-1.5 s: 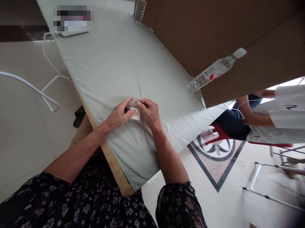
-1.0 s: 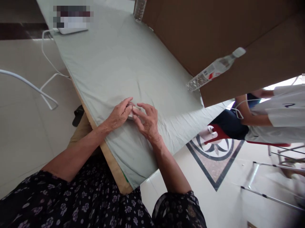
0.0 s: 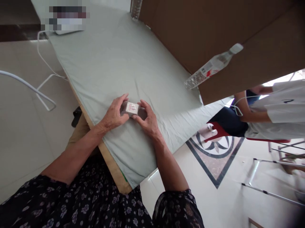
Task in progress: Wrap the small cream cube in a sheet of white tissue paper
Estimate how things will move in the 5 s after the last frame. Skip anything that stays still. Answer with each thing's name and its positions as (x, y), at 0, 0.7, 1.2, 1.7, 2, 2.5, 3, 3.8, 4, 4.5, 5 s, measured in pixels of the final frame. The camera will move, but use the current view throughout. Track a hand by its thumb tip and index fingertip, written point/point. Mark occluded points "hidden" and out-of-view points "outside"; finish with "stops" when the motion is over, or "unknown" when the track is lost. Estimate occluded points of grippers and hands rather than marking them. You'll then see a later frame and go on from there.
small cream cube with red print: (132, 109) (128, 108) (129, 112) (132, 112) (133, 111) (136, 114) (135, 112) (135, 112) (135, 112) (135, 112) (167, 112)
white tissue paper sheet: (132, 110) (129, 108) (132, 108) (141, 102) (140, 101) (142, 102) (142, 104) (143, 102) (139, 102) (134, 108) (133, 110)
left hand: (125, 114)/(128, 94) (130, 112)/(128, 95) (133, 112)/(131, 95) (135, 115)/(135, 105) (134, 114)/(135, 103) (130, 108)/(130, 101) (127, 107)/(125, 106) (137, 109)/(141, 104) (132, 102)/(131, 103) (122, 120)/(122, 112) (122, 122)/(122, 113)
right hand: (132, 115)/(139, 100) (134, 108)/(132, 109) (139, 92)/(136, 94) (151, 68)/(149, 70) (142, 92)/(146, 98) (153, 104)/(153, 109) (154, 104)/(153, 109) (143, 107)/(146, 99) (144, 112)/(142, 107) (140, 122)/(138, 117) (165, 113)/(171, 106)

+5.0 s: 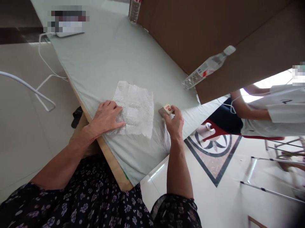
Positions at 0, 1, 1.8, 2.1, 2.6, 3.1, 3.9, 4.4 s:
small cream cube with red print: (166, 111) (166, 112) (166, 111) (148, 108) (135, 111) stops
white tissue paper sheet: (133, 110) (133, 110) (133, 110) (133, 110) (133, 110) (133, 110) (133, 105) (134, 99)
left hand: (122, 122)/(122, 113) (128, 124)/(132, 113) (125, 125)/(127, 108) (125, 126)/(127, 106) (125, 126)/(128, 106) (119, 134)/(125, 120) (129, 120)/(127, 115) (131, 106)/(128, 107)
right hand: (164, 113)/(169, 106) (134, 129)/(138, 115) (163, 114)/(170, 106) (146, 113)/(151, 101) (133, 116)/(132, 103) (134, 138)/(133, 130) (135, 122)/(134, 123) (138, 107)/(138, 109)

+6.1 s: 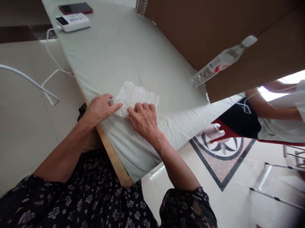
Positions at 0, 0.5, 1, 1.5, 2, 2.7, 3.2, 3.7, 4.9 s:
white tissue paper sheet: (136, 101) (138, 99) (144, 101) (145, 108) (144, 105) (139, 104) (140, 105) (139, 105) (138, 120)
left hand: (120, 104)/(113, 99) (125, 105)/(125, 103) (131, 110)/(134, 107) (133, 114)/(136, 115) (136, 117)/(138, 115) (135, 117)/(140, 110) (138, 117)/(137, 109) (136, 119)/(139, 108) (136, 121)/(136, 110)
right hand: (128, 115)/(130, 112) (128, 113)/(129, 107) (129, 118)/(131, 114) (152, 122)/(161, 114) (146, 112)/(155, 101) (139, 115)/(141, 102) (144, 121)/(144, 103) (144, 103)/(147, 100) (140, 124)/(136, 119)

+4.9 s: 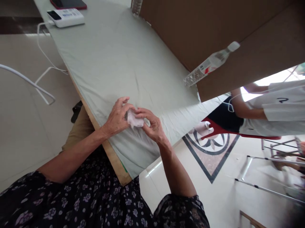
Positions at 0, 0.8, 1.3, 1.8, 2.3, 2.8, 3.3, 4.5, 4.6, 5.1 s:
small cream cube with red print: (135, 118) (134, 113) (134, 112) (134, 112) (132, 109) (131, 108) (130, 108) (129, 106) stops
white tissue paper sheet: (135, 118) (135, 111) (136, 111) (134, 111) (132, 107) (131, 108) (130, 108) stops
left hand: (133, 119)/(134, 109) (133, 117)/(135, 107) (135, 114)/(139, 106) (135, 114)/(138, 104) (133, 106)/(133, 101) (130, 107)/(131, 102) (130, 106)/(132, 102) (117, 97)/(119, 91) (116, 96)/(117, 89) (121, 102)/(122, 99)
right hand: (138, 122)/(134, 117) (138, 110)/(136, 111) (139, 109)/(137, 107) (137, 102)/(136, 103) (135, 100)/(135, 102) (134, 101)/(132, 102) (134, 107)/(130, 108) (139, 107)/(144, 94) (142, 106)/(147, 94) (140, 99)/(142, 95)

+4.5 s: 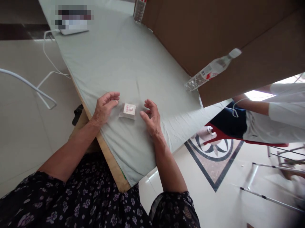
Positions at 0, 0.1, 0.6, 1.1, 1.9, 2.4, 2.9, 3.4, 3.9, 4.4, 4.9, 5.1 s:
white tissue paper sheet: (128, 112) (128, 112) (128, 112) (130, 111) (131, 110) (133, 104) (134, 103) (134, 105) (135, 104) (137, 102) (134, 104) (141, 101)
left hand: (118, 101)/(119, 95) (116, 101)/(117, 94) (121, 106)/(123, 103) (122, 108)/(124, 106) (126, 111)/(126, 104) (130, 114)/(129, 101) (131, 115)/(131, 102) (128, 111)/(129, 100) (127, 109)/(127, 103) (117, 102)/(115, 104) (118, 107)/(119, 103) (135, 112)/(139, 108)
right hand: (139, 112)/(145, 99) (143, 111)/(148, 99) (141, 104)/(143, 99) (140, 104)/(139, 99) (135, 100)/(132, 103) (140, 75)/(139, 80) (147, 92)/(148, 96) (147, 103)/(145, 106) (143, 101)/(142, 105) (150, 99)/(148, 102) (154, 102)/(154, 97) (150, 106)/(147, 100)

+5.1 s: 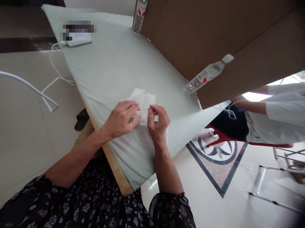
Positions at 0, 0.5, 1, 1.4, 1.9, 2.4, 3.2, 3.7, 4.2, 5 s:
small cream cube with red print: (135, 116) (135, 116) (133, 115) (167, 120) (169, 121) (169, 121) (169, 121) (162, 118) (134, 115) (132, 116)
white tissue paper sheet: (142, 105) (135, 109) (132, 113) stops
left hand: (136, 116)/(139, 111) (125, 103)/(121, 114) (123, 127)/(123, 117) (121, 127)/(120, 118) (128, 126)/(131, 113) (120, 130)/(121, 110) (125, 132)/(127, 115) (124, 127)/(126, 111) stops
right hand: (150, 109)/(147, 104) (135, 124)/(131, 123) (132, 120)/(132, 108) (164, 122)/(169, 113) (133, 130)/(138, 112) (138, 132)/(144, 116) (148, 118)/(148, 112) (161, 123)/(165, 115) (136, 119)/(136, 110) (134, 120)/(135, 109)

